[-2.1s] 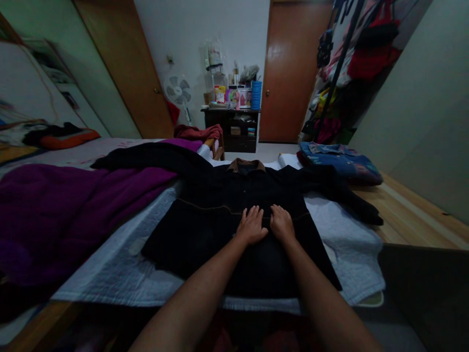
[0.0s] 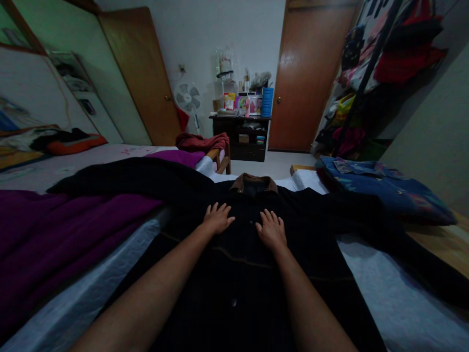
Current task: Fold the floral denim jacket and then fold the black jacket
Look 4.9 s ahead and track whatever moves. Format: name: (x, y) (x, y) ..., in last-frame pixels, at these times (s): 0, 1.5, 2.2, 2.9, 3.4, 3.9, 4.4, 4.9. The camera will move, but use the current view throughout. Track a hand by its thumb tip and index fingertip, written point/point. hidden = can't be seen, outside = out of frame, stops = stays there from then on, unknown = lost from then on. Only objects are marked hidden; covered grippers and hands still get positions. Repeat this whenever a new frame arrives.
black jacket with brown collar: (240, 249) (241, 246) (243, 246) (243, 246) (243, 246) (243, 246) (243, 239) (243, 238)
left hand: (234, 217)/(231, 207) (224, 185)/(226, 182) unknown
right hand: (257, 223)/(261, 213) (253, 222)/(254, 214) (253, 223)/(254, 214) (266, 218)/(266, 210) (273, 220)/(276, 211) (273, 198)/(274, 194) (279, 189)/(283, 186) (280, 184)/(284, 182)

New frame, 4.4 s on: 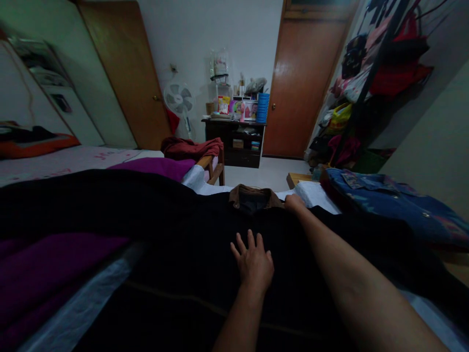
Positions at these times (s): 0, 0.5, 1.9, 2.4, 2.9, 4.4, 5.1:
black jacket with brown collar: (240, 269) (240, 268) (242, 269) (244, 278) (246, 281) (244, 275) (244, 269)
left hand: (268, 254)/(259, 235) (268, 253)/(259, 235) (247, 221)/(242, 215) (238, 222)/(234, 221) unknown
right hand: (281, 204)/(286, 201) (283, 199)/(287, 197) (281, 220)/(265, 207) (283, 232)/(275, 236) (244, 227)/(238, 219) (273, 202)/(268, 199) (231, 210)/(230, 208)

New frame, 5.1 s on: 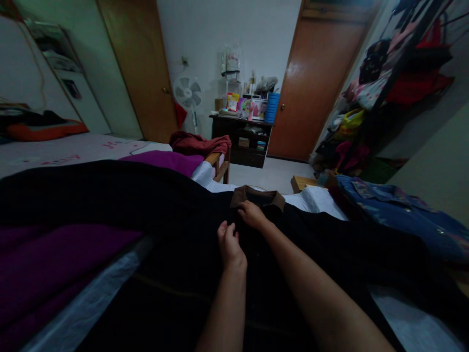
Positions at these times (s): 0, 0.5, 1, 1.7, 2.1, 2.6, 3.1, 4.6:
black jacket with brown collar: (249, 270) (249, 269) (249, 271) (245, 271) (247, 273) (246, 274) (244, 281) (244, 281)
left hand: (232, 225)/(228, 220) (230, 225)/(226, 222) (233, 225)/(229, 222) (237, 225)/(231, 222) (238, 225)/(232, 221) (239, 226)/(233, 221) (272, 247)/(266, 237) (194, 239)/(202, 227)
right hand: (239, 209)/(237, 207) (244, 208)/(242, 201) (270, 216)/(271, 212) (282, 207)/(285, 206) (297, 213)/(301, 213) (303, 205)/(305, 204) (285, 216)/(290, 209) (261, 273)/(262, 253)

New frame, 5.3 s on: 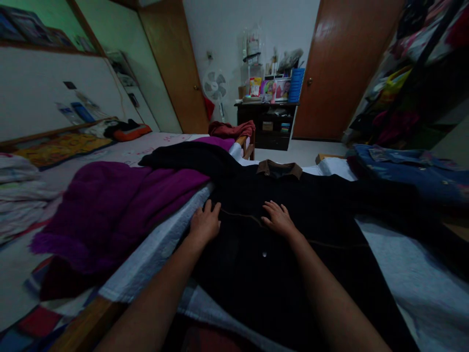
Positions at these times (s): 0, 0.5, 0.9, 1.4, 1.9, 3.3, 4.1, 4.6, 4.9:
left hand: (218, 220)/(218, 203) (202, 211)/(211, 201) (214, 223)/(224, 213) (228, 255)/(234, 236) (203, 234)/(209, 224) (230, 264)/(235, 246) (271, 286)/(278, 267) stops
right hand: (263, 217)/(262, 207) (247, 246)/(248, 226) (242, 265)/(239, 240) (251, 287)/(243, 259) (253, 297)/(246, 267) (251, 311)/(254, 263) (287, 277)/(288, 255) stops

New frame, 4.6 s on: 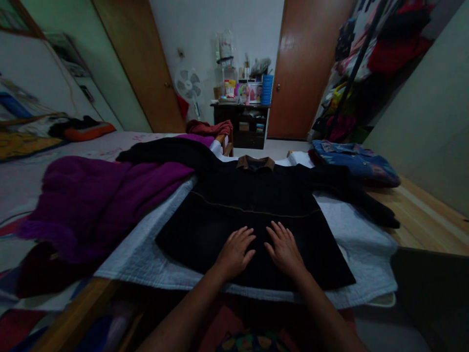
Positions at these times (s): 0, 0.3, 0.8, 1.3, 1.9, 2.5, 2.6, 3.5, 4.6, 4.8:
black jacket with brown collar: (254, 213) (254, 213) (254, 213) (254, 213) (254, 213) (252, 212) (252, 214) (234, 210) stops
left hand: (252, 252)/(257, 237) (252, 252)/(256, 238) (251, 251)/(257, 238) (252, 251)/(256, 238) (251, 250)/(254, 235) (248, 244)/(253, 233) (248, 244)/(253, 233) (238, 251)/(245, 228) (242, 251)/(249, 234) (242, 248)/(241, 221)
right hand: (266, 243)/(266, 228) (267, 243)/(266, 228) (267, 242)/(266, 228) (267, 243)/(266, 228) (293, 234)/(291, 221) (322, 243)/(324, 242) (320, 241)/(320, 241) (262, 205)/(262, 207) (292, 177)/(286, 175) (281, 193)/(279, 191)

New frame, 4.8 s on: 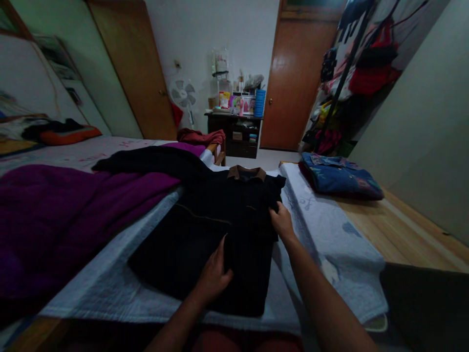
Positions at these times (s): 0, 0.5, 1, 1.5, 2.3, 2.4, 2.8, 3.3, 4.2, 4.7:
black jacket with brown collar: (220, 227) (221, 225) (221, 229) (225, 231) (225, 233) (226, 234) (226, 234) (232, 232) (246, 230) (264, 206)
left hand: (229, 269)/(229, 237) (236, 259)/(234, 235) (209, 212)/(209, 205) (206, 190)/(191, 175) (213, 200)/(222, 187) (201, 203)/(208, 185) (199, 210)/(203, 196) (219, 197)/(220, 184) (226, 213)/(221, 193) unknown
right hand: (271, 207)/(269, 204) (269, 211)/(275, 207) (256, 205)/(265, 194) (263, 211)/(270, 203) (264, 212)/(271, 205) (264, 212)/(271, 205) (263, 212)/(270, 203) (263, 212)/(270, 205) (262, 202)/(268, 192) (255, 172)/(261, 161)

